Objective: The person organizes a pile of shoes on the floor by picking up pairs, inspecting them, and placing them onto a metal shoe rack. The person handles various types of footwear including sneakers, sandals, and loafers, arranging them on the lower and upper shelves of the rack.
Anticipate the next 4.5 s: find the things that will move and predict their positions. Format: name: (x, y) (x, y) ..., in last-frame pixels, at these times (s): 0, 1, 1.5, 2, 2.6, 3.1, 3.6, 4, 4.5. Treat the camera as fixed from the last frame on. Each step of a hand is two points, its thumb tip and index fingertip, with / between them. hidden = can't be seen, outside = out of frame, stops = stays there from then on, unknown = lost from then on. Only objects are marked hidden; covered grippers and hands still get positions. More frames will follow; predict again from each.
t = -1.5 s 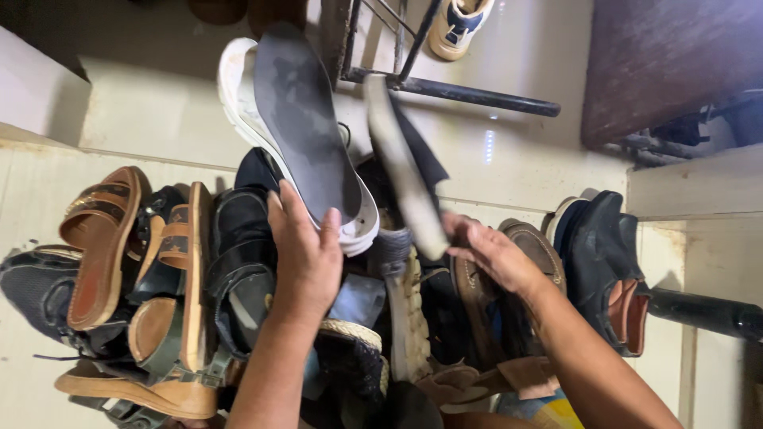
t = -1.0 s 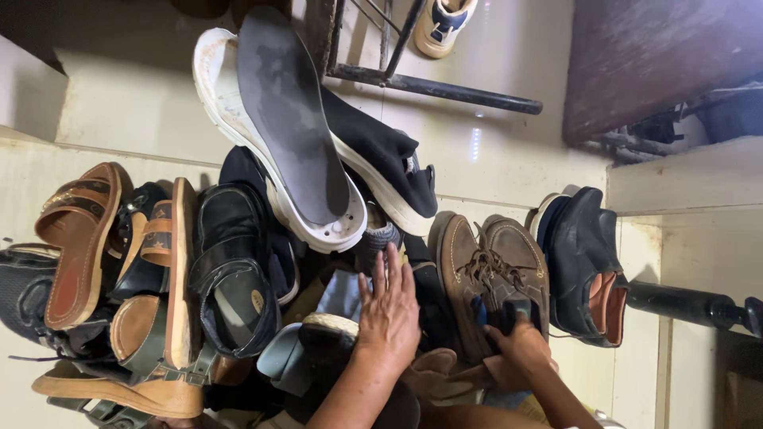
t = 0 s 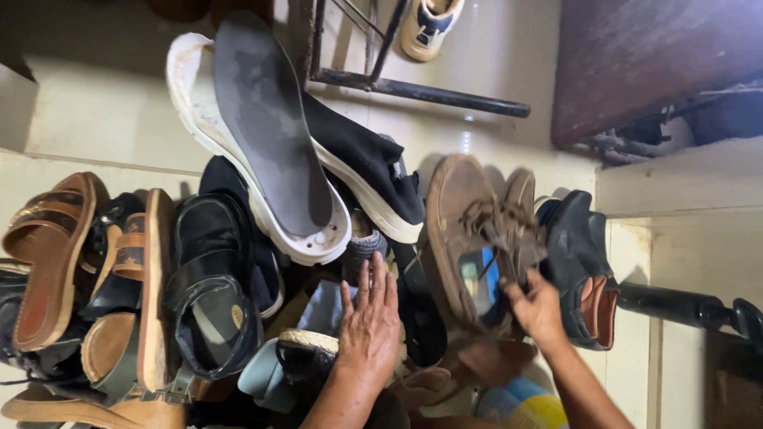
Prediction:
chunky white shoe sole: (236, 161) (236, 161) (236, 161) (236, 161) (236, 161) (236, 161) (221, 163) (217, 189) (115, 263)
gray insole: (272, 125) (272, 125) (272, 125) (272, 125) (272, 125) (272, 125) (247, 141) (220, 145) hidden
black slip-on sneaker with white sole: (364, 167) (364, 167) (364, 167) (364, 167) (364, 167) (364, 167) (366, 174) (374, 184) (360, 180)
pair of brown boat shoes: (486, 242) (482, 198) (490, 229) outside outside outside stops
left hand: (385, 312)/(388, 268) (397, 307)/(392, 269) (396, 290)/(382, 243) (370, 280)/(347, 231) (351, 279)/(323, 233) (344, 276)/(314, 232) (328, 223)/(275, 213) (284, 232)/(275, 213) (413, 270)/(339, 222)
right hand: (505, 282)/(508, 280) (447, 268)/(467, 255) (526, 329)/(493, 315) outside outside outside (381, 205)/(412, 185) (393, 211)/(403, 205) (394, 271)/(395, 239)

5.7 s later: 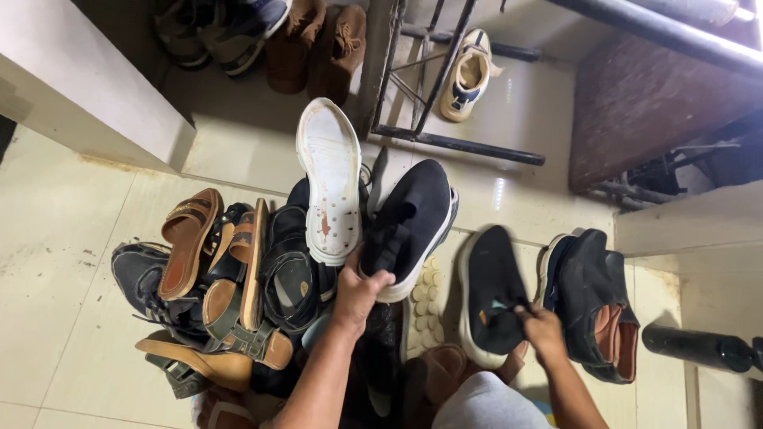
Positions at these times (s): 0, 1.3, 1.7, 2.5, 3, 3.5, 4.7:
black slip-on sneaker with white sole: (409, 229) (396, 220) (393, 231) outside hidden hidden outside
black slip-on sneaker with white sole: (494, 296) (397, 286) (426, 283) (477, 195) (476, 204) (558, 90) hidden
left hand: (391, 276)/(377, 243) (387, 255)/(362, 255) (377, 257)/(372, 257) outside outside outside (375, 267)/(350, 232)
right hand: (517, 307)/(514, 307) (408, 286)/(399, 298) (448, 310)/(437, 305) (520, 307)/(506, 254) (522, 305)/(512, 252) (607, 190)/(593, 159) outside

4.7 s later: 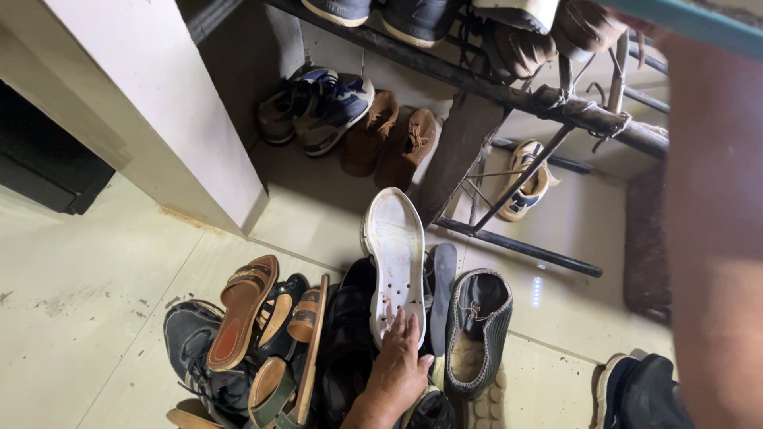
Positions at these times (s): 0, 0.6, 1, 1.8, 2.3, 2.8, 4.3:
chunky white shoe sole: (396, 265) (396, 265) (396, 265) (391, 270) (385, 275) (392, 267) (314, 296)
pair of brown boat shoes: (551, 38) (551, 38) (566, 49) (567, 83) stops
gray striped knit shoe: (477, 331) (477, 331) (477, 331) (477, 331) (467, 328) (487, 327) (384, 271)
left hand: (432, 357)/(410, 315) (427, 364)/(406, 323) (426, 364)/(405, 321) (405, 357)/(393, 322) (409, 358)/(405, 315) (393, 343)/(402, 299) (336, 344)/(360, 284)
right hand: outside (624, 7)/(607, 5) (617, 75)/(639, 24) (490, 275)/(490, 255) (456, 409)/(444, 382) (484, 390)/(478, 380) (389, 324)/(387, 298)

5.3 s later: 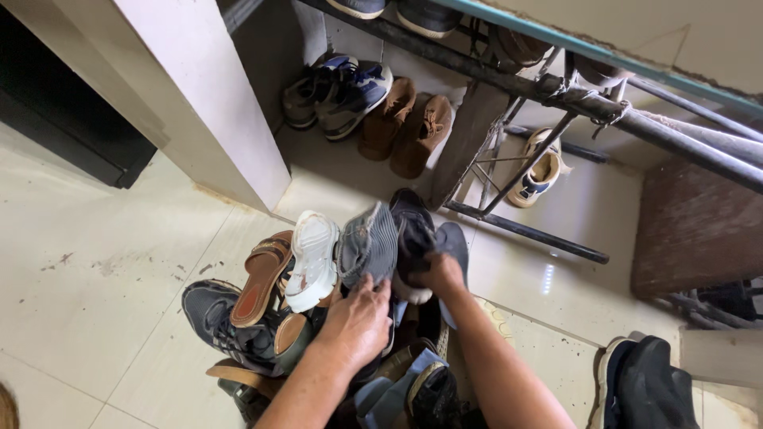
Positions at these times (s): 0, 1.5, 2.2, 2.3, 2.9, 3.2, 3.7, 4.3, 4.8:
gray striped knit shoe: (367, 247) (342, 222) stops
black lace-up sneaker: (412, 244) (401, 203) (419, 256) (421, 255) (435, 253) stops
black leather strap shoe: hidden (361, 312) (367, 306) (371, 311) (402, 299) (400, 309) (424, 367) stops
black patterned sneaker with cream sole: (432, 393) (432, 393) (432, 393) (432, 393) (461, 382) (493, 329) (493, 335) (470, 291) (429, 267)
flat white sole with cream tread: (496, 322) (496, 322) (496, 322) (496, 322) (496, 322) (496, 322) (496, 322) (503, 341) (577, 305)
left hand: (384, 318)/(382, 275) (380, 338)/(378, 325) (357, 324)/(359, 310) (355, 325)/(360, 314) (394, 341)/(398, 330) (383, 344)/(390, 333) (440, 369)/(417, 321) (402, 321)/(397, 327) (372, 293)/(370, 300)
right hand: (411, 279)/(425, 258) (418, 229)/(431, 205) (428, 277)/(429, 259) (431, 296)/(425, 280) (460, 347)/(456, 331) (530, 291)/(522, 296) (519, 282)/(504, 286) (488, 386)/(484, 377) (519, 354)/(534, 347)

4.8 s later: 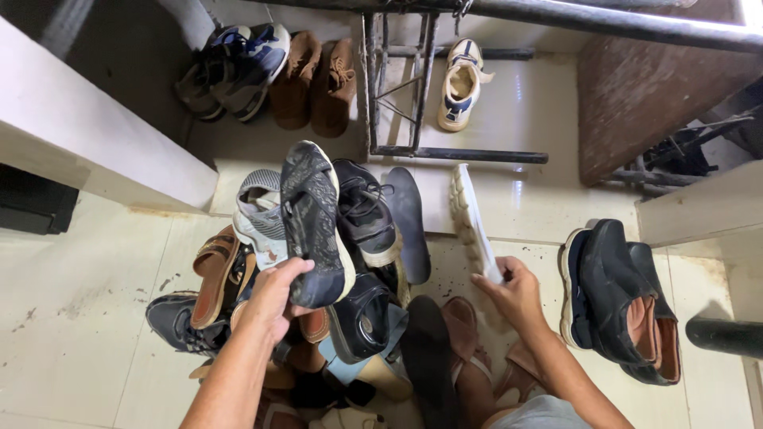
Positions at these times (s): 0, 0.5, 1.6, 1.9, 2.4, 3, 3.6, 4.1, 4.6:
black leather strap shoe: (361, 319) (361, 319) (387, 289) (416, 255) (421, 287) (399, 285) (398, 280) (409, 272) (409, 272)
black patterned sneaker with cream sole: (315, 224) (324, 255) (331, 250) stops
flat white sole with cream tread: (473, 224) (425, 250) (405, 232) stops
light blue strap sandal: (370, 363) (370, 363) (373, 331) (457, 302) (463, 305) (467, 275) stops
brown slide sandal with red heel patch: (312, 319) (312, 319) (312, 319) (312, 319) (297, 277) (272, 261) stops
beige and navy sneaker: (352, 419) (352, 419) (352, 419) (352, 419) (352, 419) (352, 419) (366, 411) (405, 354) (439, 210)
left hand: (310, 260)/(313, 266) (315, 288)/(292, 265) (382, 336)/(369, 339) (449, 326)/(433, 324) (334, 317)/(329, 310) (314, 345)/(324, 340) (359, 403)/(333, 377) (384, 319)/(394, 278) (417, 284)/(396, 237)
right hand: (476, 280)/(491, 269) (431, 305)/(442, 273) (412, 292)/(412, 288) (475, 270)/(470, 267) (477, 283)/(475, 260) (420, 302)/(424, 261) (424, 298)/(424, 264) (430, 342)/(399, 274) (484, 263)/(477, 254)

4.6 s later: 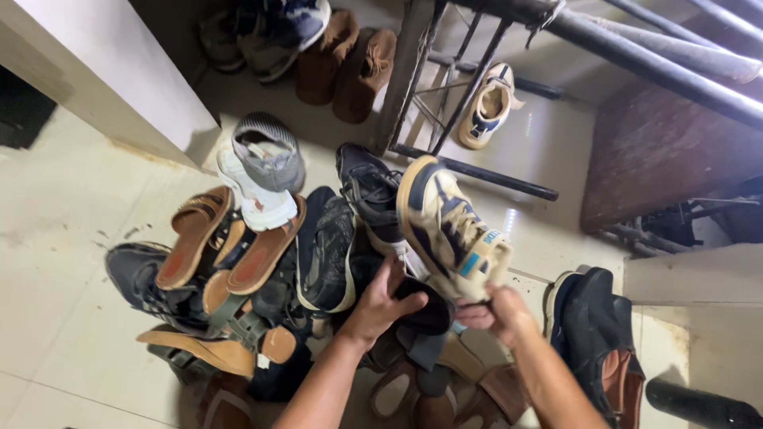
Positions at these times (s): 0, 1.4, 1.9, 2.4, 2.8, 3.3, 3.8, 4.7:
black lace-up sneaker: (372, 197) (372, 197) (368, 161) (370, 155) (360, 161) (366, 156) (369, 159) (365, 163)
beige and navy sneaker: (451, 232) (520, 148) (476, 113) (481, 114) (474, 76) (465, 90) stops
beige and navy sneaker: (488, 106) (488, 106) (488, 106) (488, 106) (488, 106) (488, 106) (471, 79) (491, 111)
left hand: (423, 300)/(403, 250) (453, 252)/(455, 227) (426, 200)/(430, 173) (416, 203)/(420, 183) (411, 208)/(414, 187) (418, 206)/(420, 185) (418, 210)/(422, 188) (411, 223)/(410, 198)
right hand: (478, 292)/(471, 283) (557, 138)/(555, 138) (483, 125)/(498, 123) (491, 143)/(506, 136) (480, 103)/(485, 93) (540, 137)/(552, 134) (511, 128)/(526, 119) (457, 278)/(458, 265)

